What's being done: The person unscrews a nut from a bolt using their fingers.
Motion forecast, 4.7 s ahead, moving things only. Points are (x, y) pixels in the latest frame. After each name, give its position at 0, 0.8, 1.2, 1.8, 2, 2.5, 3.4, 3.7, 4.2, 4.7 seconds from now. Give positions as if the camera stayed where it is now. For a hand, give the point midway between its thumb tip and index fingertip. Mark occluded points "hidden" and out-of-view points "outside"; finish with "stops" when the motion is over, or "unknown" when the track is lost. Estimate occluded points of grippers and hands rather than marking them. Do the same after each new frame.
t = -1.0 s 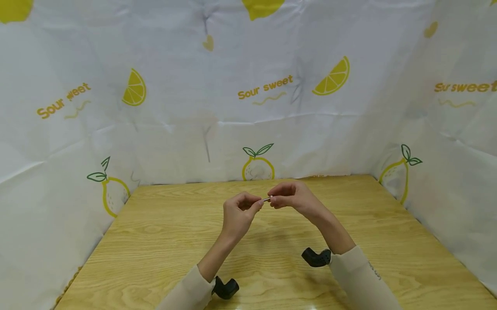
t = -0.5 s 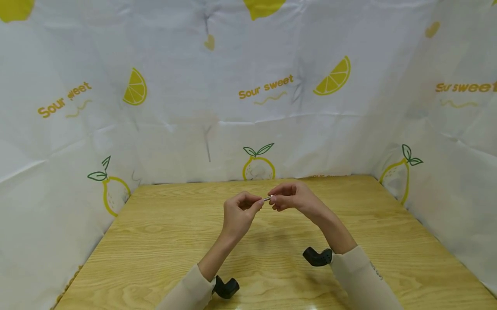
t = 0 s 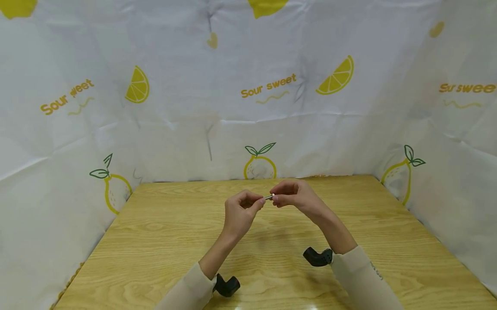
small metal bolt: (268, 198) (269, 199) (269, 199) (268, 198) (267, 198) (266, 196) (261, 205) (259, 212) stops
small metal nut: (273, 196) (274, 196) (273, 195) (273, 196) (272, 196) (275, 192) (280, 192) (280, 193) (281, 194) (278, 207)
left hand: (271, 200) (272, 201) (272, 201) (270, 200) (270, 200) (268, 198) (264, 205) (264, 212) (263, 216) (262, 217)
right hand: (278, 196) (279, 194) (279, 194) (277, 195) (277, 195) (281, 192) (285, 193) (286, 195) (286, 194) (284, 209)

